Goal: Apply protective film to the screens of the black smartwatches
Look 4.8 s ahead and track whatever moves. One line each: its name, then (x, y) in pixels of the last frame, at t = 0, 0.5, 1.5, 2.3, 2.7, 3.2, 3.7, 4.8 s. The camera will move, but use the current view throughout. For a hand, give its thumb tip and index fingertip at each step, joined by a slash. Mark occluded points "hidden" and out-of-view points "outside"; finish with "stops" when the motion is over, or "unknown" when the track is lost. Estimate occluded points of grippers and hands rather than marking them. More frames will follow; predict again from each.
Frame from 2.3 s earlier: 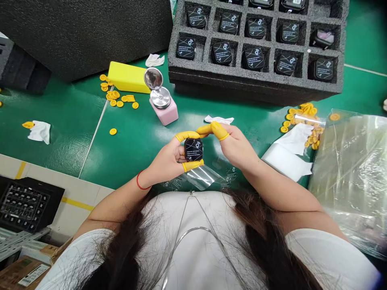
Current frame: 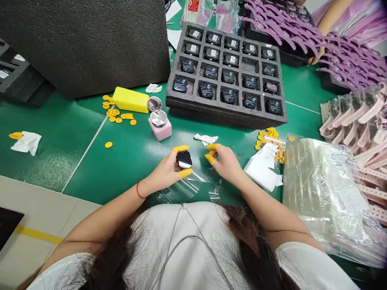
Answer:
small white wiping cloth: (206, 139) (191, 150) (187, 152) (197, 149) (188, 160) (186, 164) (187, 165) (183, 164)
right hand: (206, 155)/(205, 153) (197, 150)/(189, 148) (191, 162)/(186, 162) (203, 152)/(197, 150) (193, 165)/(189, 161) (193, 171)/(186, 165) (193, 171)/(188, 169) (189, 172)/(186, 171)

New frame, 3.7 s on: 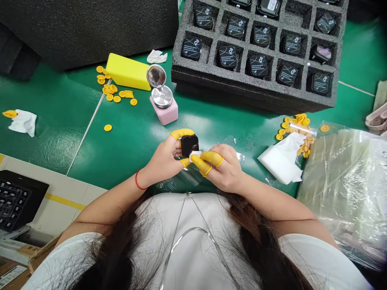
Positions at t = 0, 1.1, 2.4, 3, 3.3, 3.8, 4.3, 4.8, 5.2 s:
black smartwatch body: (190, 146) (191, 146) (189, 145) (180, 137) (182, 132) (194, 133) (197, 130) (209, 151) (208, 150)
small white wiping cloth: (195, 155) (189, 154) (201, 151) (224, 131) stops
printed protective screen film: hidden hidden hidden hidden hidden (223, 138) (220, 141) (217, 152) (212, 150)
clear plastic backing sheet: (202, 176) (202, 176) (202, 176) (202, 176) (201, 179) (212, 174) stops
left hand: (194, 162)/(192, 135) (192, 163)/(194, 139) (195, 163)/(191, 135) (192, 155)/(181, 126) (196, 146)/(183, 119) (209, 155)/(198, 120) (206, 144)/(199, 121) (213, 166)/(214, 140) (213, 165)/(213, 139)
right hand: (202, 164)/(196, 161) (197, 164)/(193, 163) (206, 158)/(201, 156) (209, 169)/(204, 158) (217, 253)/(207, 233) (233, 144)/(229, 124) (230, 138)/(231, 137) (225, 142)/(222, 145) (217, 143)/(219, 146)

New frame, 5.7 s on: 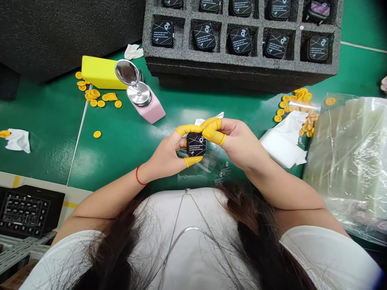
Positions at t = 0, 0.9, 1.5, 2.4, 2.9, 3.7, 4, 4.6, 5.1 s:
black smartwatch body: (196, 144) (195, 144) (195, 144) (196, 143) (196, 146) (192, 139) (191, 138) (192, 138) (189, 138)
printed protective screen film: (197, 144) (196, 144) (196, 144) (196, 143) (196, 146) (192, 139) (191, 138) (192, 138) (189, 138)
left hand: (203, 159)/(200, 133) (203, 159)/(199, 132) (202, 160)/(200, 133) (203, 159)/(199, 132) (204, 161)/(200, 134) (199, 156)/(195, 127) (200, 155)/(195, 127) (195, 153)/(193, 127) (198, 152)/(188, 125)
right hand: (199, 136)/(204, 140) (199, 137)/(202, 137) (200, 137)/(203, 137) (212, 117)/(208, 124) (211, 117)/(205, 126) (200, 142)/(202, 140) (195, 155)/(199, 147) (185, 153)/(190, 141) (193, 148)/(190, 145)

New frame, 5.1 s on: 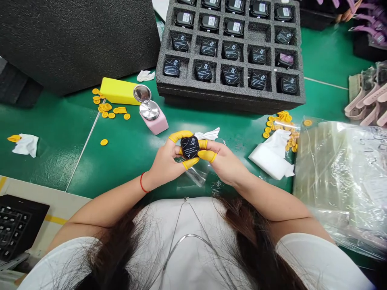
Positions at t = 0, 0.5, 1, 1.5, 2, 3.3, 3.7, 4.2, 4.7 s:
black smartwatch body: (190, 147) (193, 151) (191, 149) (192, 150) (194, 155) (192, 149) stops
printed protective screen film: (190, 147) (193, 151) (191, 149) (192, 150) (194, 155) (192, 149) stops
left hand: (197, 161)/(190, 136) (198, 162)/(194, 141) (197, 162)/(189, 140) (199, 163)/(191, 140) (200, 165)/(195, 144) (200, 164)/(191, 139) (197, 161)/(192, 139) (195, 159)/(188, 139) (197, 159)/(188, 139)
right hand: (194, 156)/(191, 154) (194, 146)/(194, 152) (192, 151)/(191, 152) (197, 139)/(195, 150) (193, 150)/(193, 150) (198, 143)/(196, 149) (194, 153)/(193, 153) (192, 147)/(191, 150) (198, 140)/(193, 152)

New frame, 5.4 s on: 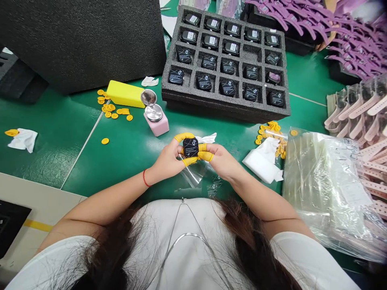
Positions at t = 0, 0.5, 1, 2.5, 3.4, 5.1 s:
black smartwatch body: (190, 147) (190, 147) (191, 150) (189, 147) (264, 33) (249, 58)
printed protective screen film: (190, 147) (190, 147) (191, 150) (189, 147) (264, 33) (249, 58)
white sponge block: (261, 165) (261, 165) (261, 165) (261, 165) (261, 165) (253, 159)
left hand: (197, 162)/(192, 138) (195, 161)/(193, 137) (194, 160)/(192, 140) (195, 159)/(191, 138) (191, 150)/(191, 136) (132, 245)/(125, 203)
right hand: (195, 156)/(192, 156) (196, 156)/(194, 153) (193, 151)/(193, 151) (194, 151)/(191, 152) (256, 31)/(256, 25) (243, 170)/(251, 156)

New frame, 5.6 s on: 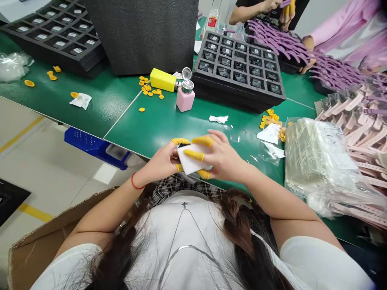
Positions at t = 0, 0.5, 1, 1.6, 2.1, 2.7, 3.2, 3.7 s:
black smartwatch body: (183, 150) (188, 155) (179, 170) (184, 175) (183, 175) (186, 173) stops
small white wiping cloth: (219, 119) (219, 119) (212, 118) (174, 161) (171, 162) (176, 154) (184, 167) (182, 162)
white sponge block: (192, 159) (211, 140) (250, 133) stops
left hand: (189, 168)/(187, 144) (189, 161)/(185, 142) (183, 171)/(175, 158) (179, 175)/(176, 157) (180, 174)/(175, 157) (181, 173)/(176, 157) stops
right hand: (197, 168)/(185, 154) (213, 150)/(208, 134) (211, 120)/(208, 119) (178, 163)/(176, 162) (176, 163)/(174, 162) (182, 157)/(174, 154) (190, 169)/(180, 165) (187, 166)/(180, 162)

